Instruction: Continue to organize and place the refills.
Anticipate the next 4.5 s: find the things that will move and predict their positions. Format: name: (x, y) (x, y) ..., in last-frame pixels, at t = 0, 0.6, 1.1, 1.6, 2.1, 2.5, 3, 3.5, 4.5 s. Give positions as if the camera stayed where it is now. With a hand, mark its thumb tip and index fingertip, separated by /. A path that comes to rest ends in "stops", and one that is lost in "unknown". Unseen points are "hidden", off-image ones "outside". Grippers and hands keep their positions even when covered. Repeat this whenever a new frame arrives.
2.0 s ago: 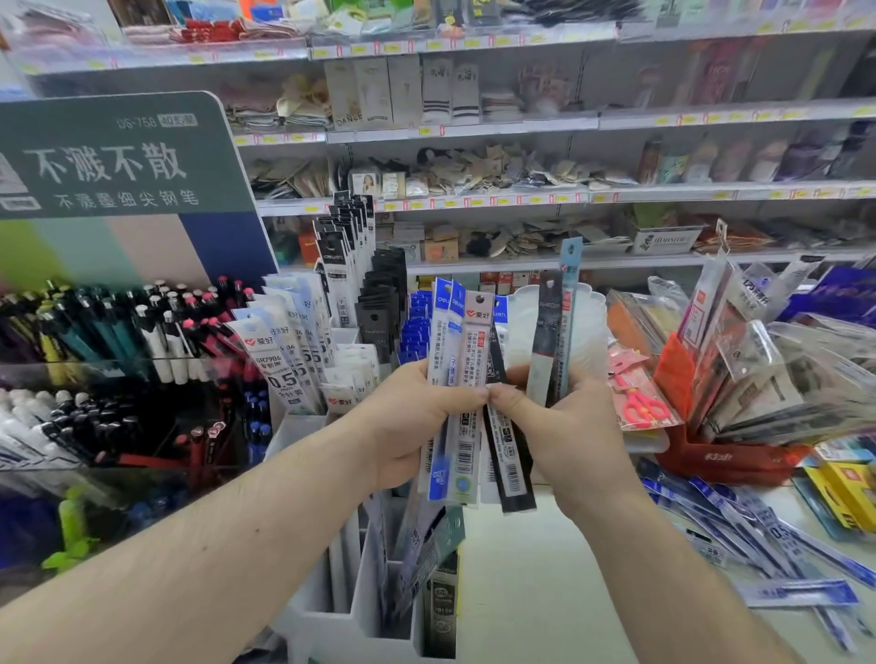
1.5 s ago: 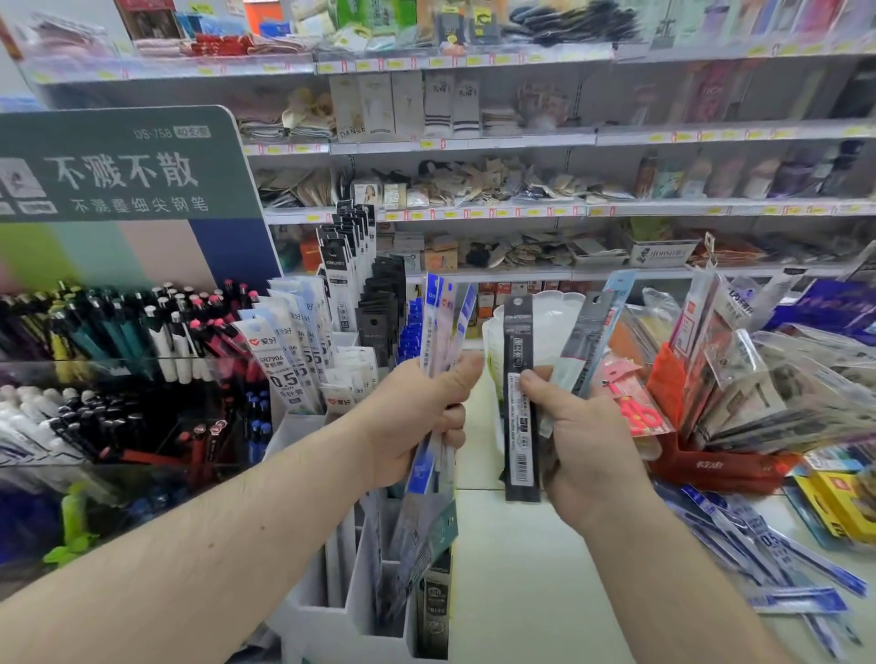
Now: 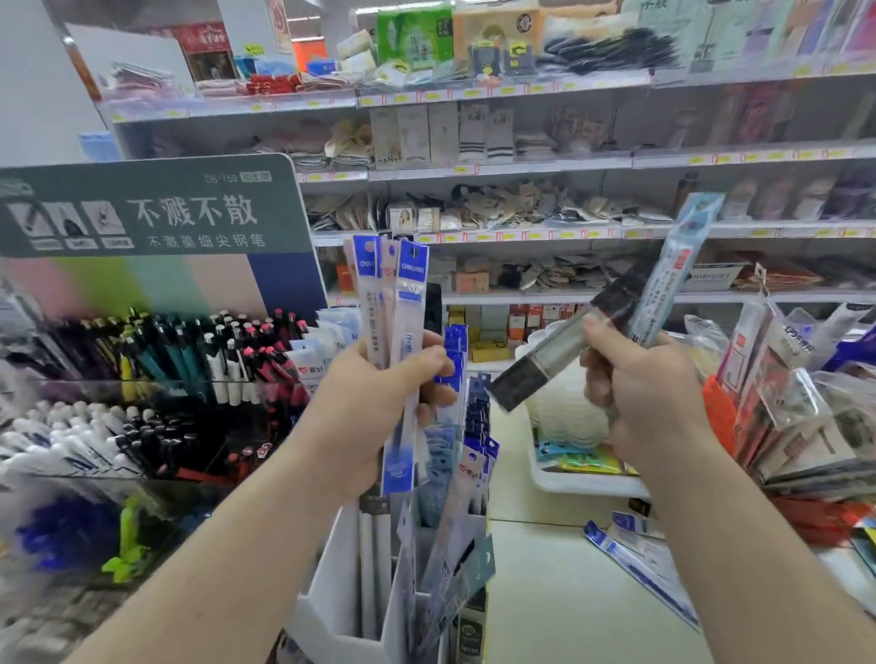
light blue refill pack: (668, 278) (435, 336) (422, 372) (509, 366) (502, 358) (483, 382) (442, 509) (431, 560) hidden
blue and white refill pack: (374, 335) (324, 364) (342, 367) (378, 361) (403, 387) (377, 378) (314, 397) (326, 408) (401, 409)
blue-ended clear refill pack: (405, 367) (357, 399) (372, 404) (403, 398) (412, 432) (397, 414) (347, 427) (358, 438) (529, 378)
left hand: (439, 349)/(444, 346) (392, 367)/(398, 383) (406, 377)/(410, 394) (441, 370)/(438, 381) (480, 432)/(469, 431) (461, 433)/(432, 415) (396, 404)/(385, 412) (400, 415)/(394, 425) (440, 424)/(468, 400)
right hand: (580, 320)/(595, 340) (418, 369)/(428, 375) (409, 405)/(425, 412) (502, 354)/(478, 363) (486, 379)/(468, 383) (508, 334)/(497, 351) (441, 481)/(458, 491) (433, 517)/(450, 532) (507, 336)/(501, 351)

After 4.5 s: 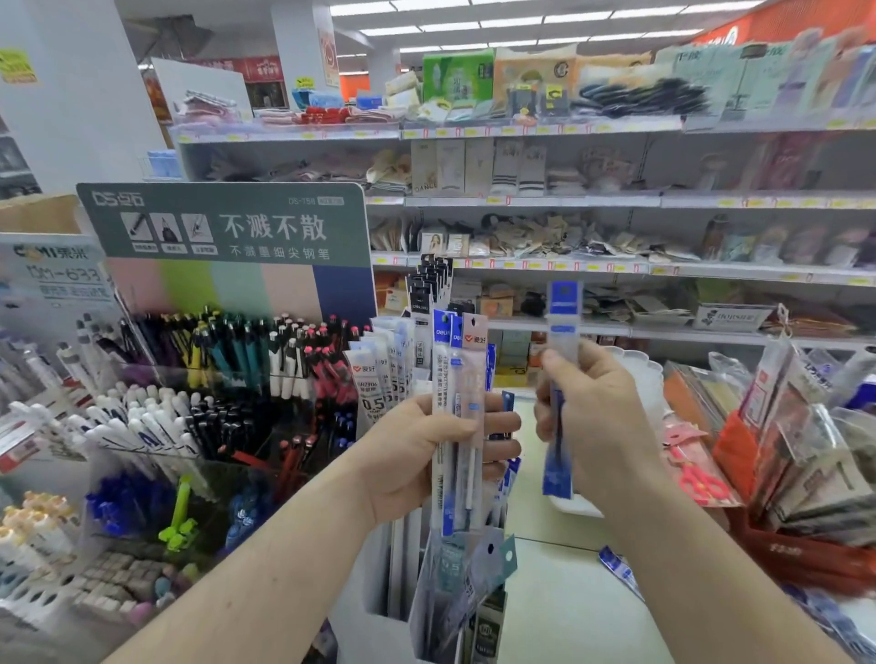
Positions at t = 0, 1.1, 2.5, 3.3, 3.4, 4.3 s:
blue and white refill pack: (442, 411) (391, 397) (402, 401) (422, 401) (426, 412) (403, 410)
blue-ended clear refill pack: (561, 390) (603, 403) (466, 472) (480, 403) (477, 415) (490, 404)
blue-ended clear refill pack: (453, 424) (412, 405) (421, 410) (456, 419) (457, 457) (482, 413)
pink refill pack: (471, 418) (528, 438) (485, 554) hidden hidden hidden
left hand: (477, 426)/(503, 407) (428, 391)/(449, 379) (423, 406)/(444, 369) (457, 406)/(465, 399) (464, 413)/(471, 401) (439, 386)/(451, 396)
right hand: (543, 352)/(537, 365) (559, 388)/(558, 405) (448, 516)/(472, 518) (494, 345)/(472, 373) (480, 343)/(458, 378) (494, 383)/(497, 403)

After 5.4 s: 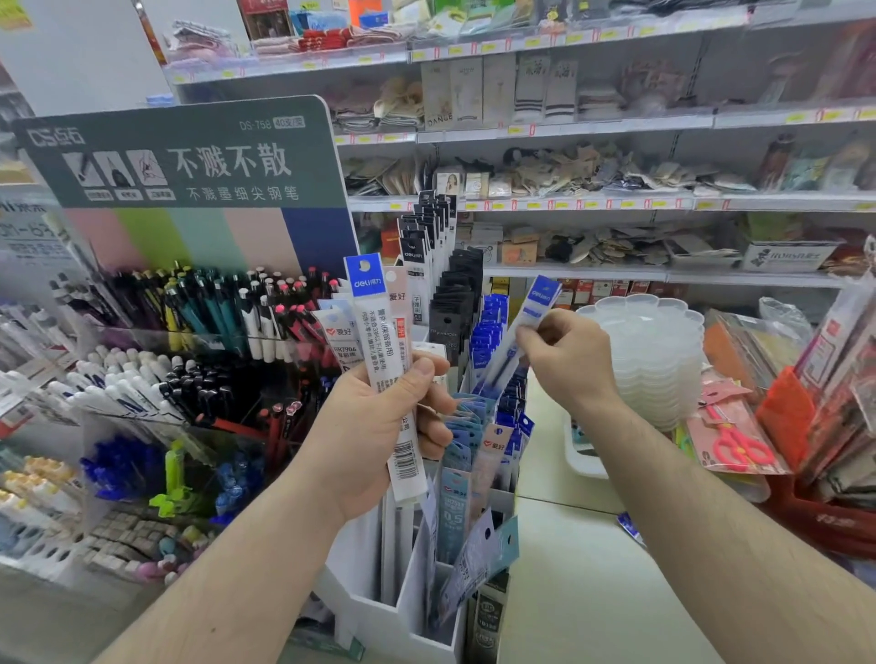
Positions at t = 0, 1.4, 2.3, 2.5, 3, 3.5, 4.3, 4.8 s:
blue and white refill pack: (386, 376) (405, 388) (551, 377) (561, 354) (564, 325) (483, 367) hidden hidden
pink refill pack: (404, 359) hidden (433, 383) (428, 373) (426, 367) (429, 367) (509, 385) (469, 508)
left hand: (434, 361)/(450, 367) (440, 402)/(453, 399) (438, 374)/(445, 384) (431, 364)/(439, 364) (418, 403)/(447, 355) (428, 398)/(444, 352) (429, 417)/(453, 382) (387, 435)/(416, 425)
right hand: (517, 326)/(515, 337) (388, 359)/(416, 361) (562, 338)/(550, 321) (555, 352)/(536, 344) (581, 309)/(557, 321) (486, 389)/(481, 391) (523, 339)/(520, 357) (464, 492)/(484, 522)

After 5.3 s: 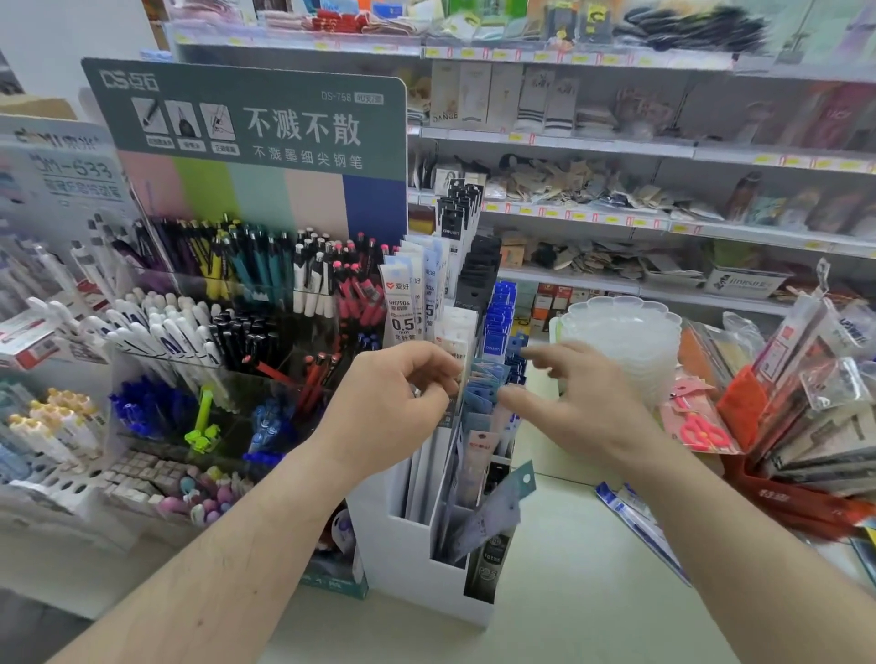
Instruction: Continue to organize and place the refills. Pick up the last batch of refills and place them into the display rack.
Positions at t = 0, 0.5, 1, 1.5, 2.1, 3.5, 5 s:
bunch of blue refill packs: (643, 520) (643, 520) (643, 520) (643, 520) (778, 544) (775, 551) (773, 593)
left hand: (434, 383)/(464, 374) (444, 386)/(473, 377) (623, 550)/(664, 501) (702, 589)/(717, 545) (674, 598)/(656, 544) (703, 600)/(671, 507) (614, 574)/(587, 529)
right hand: (495, 384)/(512, 349) (452, 412)/(478, 334) (636, 561)/(635, 519) outside/(813, 603) (762, 603)/(765, 553) (732, 556)/(727, 544) (685, 604)/(692, 591)

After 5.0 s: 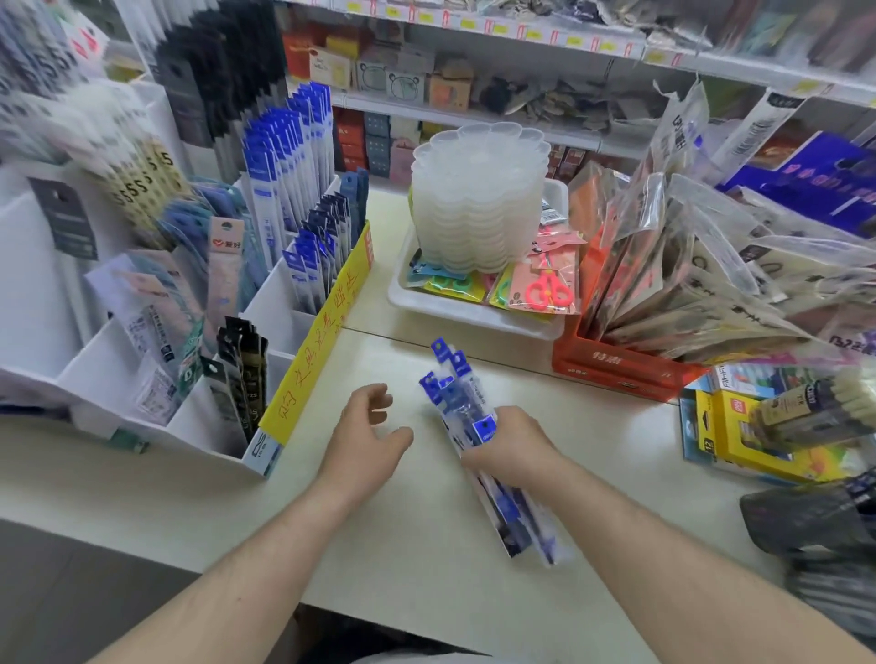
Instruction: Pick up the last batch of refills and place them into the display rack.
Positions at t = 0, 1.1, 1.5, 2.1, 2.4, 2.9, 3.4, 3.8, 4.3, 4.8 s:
bunch of blue refill packs: (489, 452) (469, 395) (450, 389) (330, 309) (135, 182) outside (117, 51) (133, 99) (147, 134) (120, 52)
blue-ended clear refill pack: hidden hidden hidden hidden hidden hidden (224, 79) (234, 136) (236, 132) (366, 76)
blue-topped refill pack: hidden hidden hidden hidden hidden hidden hidden (267, 178) (267, 155) (403, 143)
left hand: (405, 430)/(389, 388) (408, 355)/(425, 326) (394, 406)/(401, 377) (382, 298)/(393, 279) (172, 122)/(276, 149) outside (222, 121)/(282, 103) (222, 155)/(281, 141) (243, 169)/(301, 141) (214, 117)/(239, 104)
right hand: (469, 457)/(480, 445) (438, 423)/(449, 402) (412, 416)/(424, 393) (340, 449)/(365, 246) (274, 222)/(282, 213) (57, 189)/(70, 104) outside (250, 85)/(237, 92) (192, 98)/(224, 66) (377, 54)/(365, 82)

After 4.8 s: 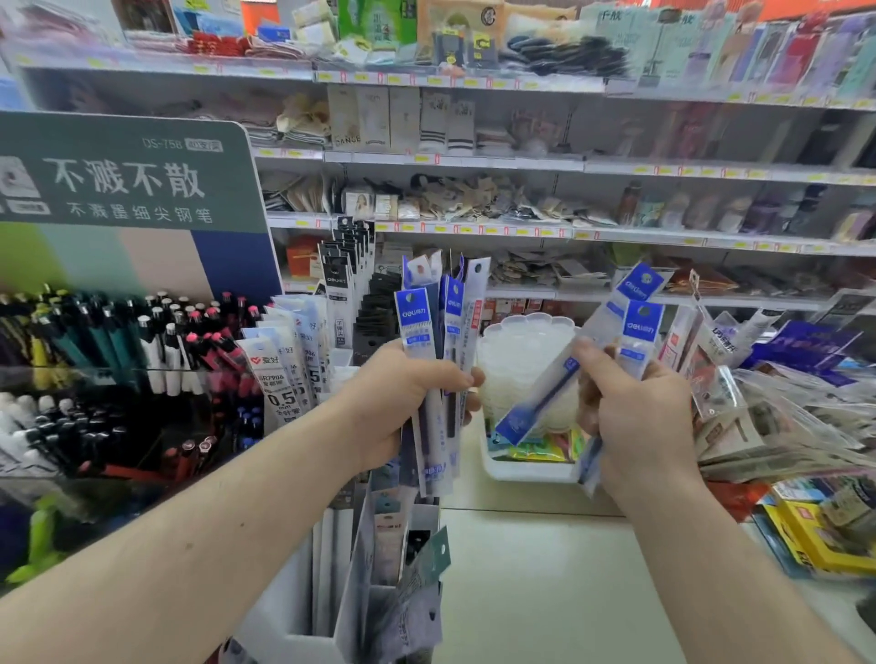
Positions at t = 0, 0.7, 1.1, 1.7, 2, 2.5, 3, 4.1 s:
bunch of blue refill packs: (438, 370) (380, 339) (393, 345) (466, 385) (371, 316) (363, 347) (446, 367) (458, 401)
blue-ended clear refill pack: (578, 356) (452, 370) (417, 408) hidden hidden hidden hidden hidden
blue-topped refill pack: (619, 394) (466, 367) (501, 369) (579, 376) (513, 428) (427, 405) (528, 365) (518, 403)
left hand: (466, 388)/(478, 376) (411, 345)/(424, 336) (424, 351)/(437, 348) (503, 391)/(509, 377) (406, 316)/(416, 297) (399, 346)/(406, 331) (477, 343)/(487, 361) (499, 413)/(491, 384)
right hand: (578, 341)/(585, 362) (452, 370)/(463, 398) (410, 437)/(427, 441) (521, 343)/(528, 356) (472, 421)/(473, 420) (414, 420)/(412, 426) (452, 393)/(474, 368) (549, 324)/(493, 355)

